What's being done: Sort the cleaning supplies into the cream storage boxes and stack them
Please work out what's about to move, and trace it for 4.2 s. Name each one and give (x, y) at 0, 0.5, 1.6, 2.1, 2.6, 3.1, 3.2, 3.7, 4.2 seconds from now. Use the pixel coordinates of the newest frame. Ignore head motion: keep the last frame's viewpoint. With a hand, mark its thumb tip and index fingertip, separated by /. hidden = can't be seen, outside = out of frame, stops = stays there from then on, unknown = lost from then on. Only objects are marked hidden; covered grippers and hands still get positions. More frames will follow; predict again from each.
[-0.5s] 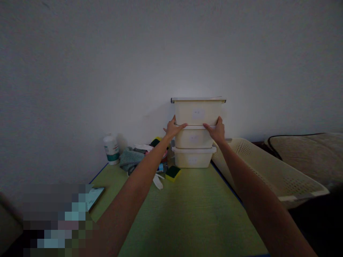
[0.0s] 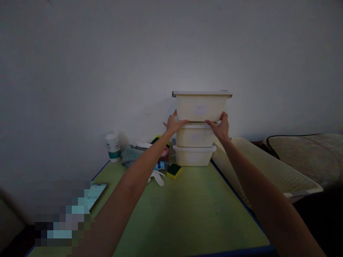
cream storage box: (201, 108) (207, 90) (193, 173) (196, 193) (196, 198) stops
white box lid with grey handle: (202, 93) (209, 66) (193, 145) (196, 165) (197, 172) stops
right hand: (206, 119)/(219, 112) (211, 109)/(232, 95) (197, 186)/(220, 173) (203, 205)/(224, 194) (206, 211)/(225, 200) (208, 212)/(223, 197) (210, 213)/(223, 198) (231, 166)/(232, 163) (214, 165)/(212, 159)

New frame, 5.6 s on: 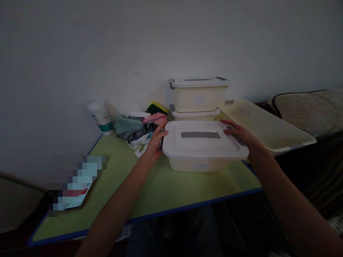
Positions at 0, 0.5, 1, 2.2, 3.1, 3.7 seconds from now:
white box lid with grey handle: (202, 138) (202, 138) (202, 138) (202, 138) (202, 135) (212, 94)
left hand: (169, 132)/(168, 121) (169, 132)/(168, 122) (168, 132)/(167, 122) (163, 133)/(162, 126) (163, 148)/(161, 122) (168, 110)/(163, 84)
right hand: (222, 131)/(219, 121) (223, 132)/(221, 122) (231, 130)/(226, 125) (247, 135)/(238, 131) (244, 153)/(238, 134) (264, 102)/(252, 90)

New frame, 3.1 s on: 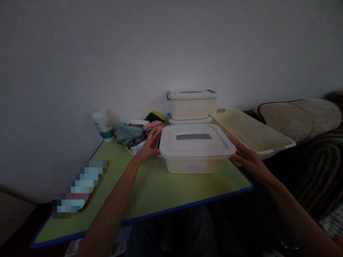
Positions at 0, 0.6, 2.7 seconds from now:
white box lid with grey handle: (195, 139) (200, 105) (195, 91)
left hand: (160, 151)/(159, 129) (165, 118)/(161, 96) (174, 86)/(168, 85)
right hand: (230, 154)/(225, 138) (240, 112)/(232, 102) (219, 85)/(218, 84)

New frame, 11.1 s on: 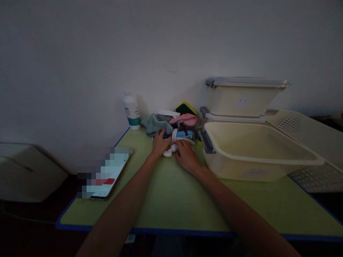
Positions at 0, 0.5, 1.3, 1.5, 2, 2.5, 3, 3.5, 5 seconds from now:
pink cloth with grey trim: (184, 119) (184, 119) (184, 119) (184, 119) (185, 119) (184, 122) (183, 126) (178, 133) (180, 136)
left hand: (169, 137)/(166, 129) (174, 145)/(168, 137) (169, 142)/(168, 136) (169, 142)/(168, 131) (175, 131)/(176, 119) unknown

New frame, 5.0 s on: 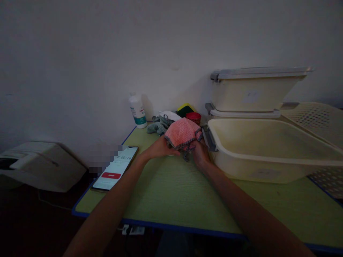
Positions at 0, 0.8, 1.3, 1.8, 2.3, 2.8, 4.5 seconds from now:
pink cloth with grey trim: (183, 133) (184, 139) (173, 135) (167, 101) (175, 114) stops
grey-green cloth: (157, 126) (157, 126) (157, 126) (157, 126) (157, 126) hidden (154, 159)
left hand: (179, 152)/(179, 131) (176, 146)/(175, 141) (161, 124)/(158, 123) (165, 92)/(159, 92) (173, 135)/(170, 117) unknown

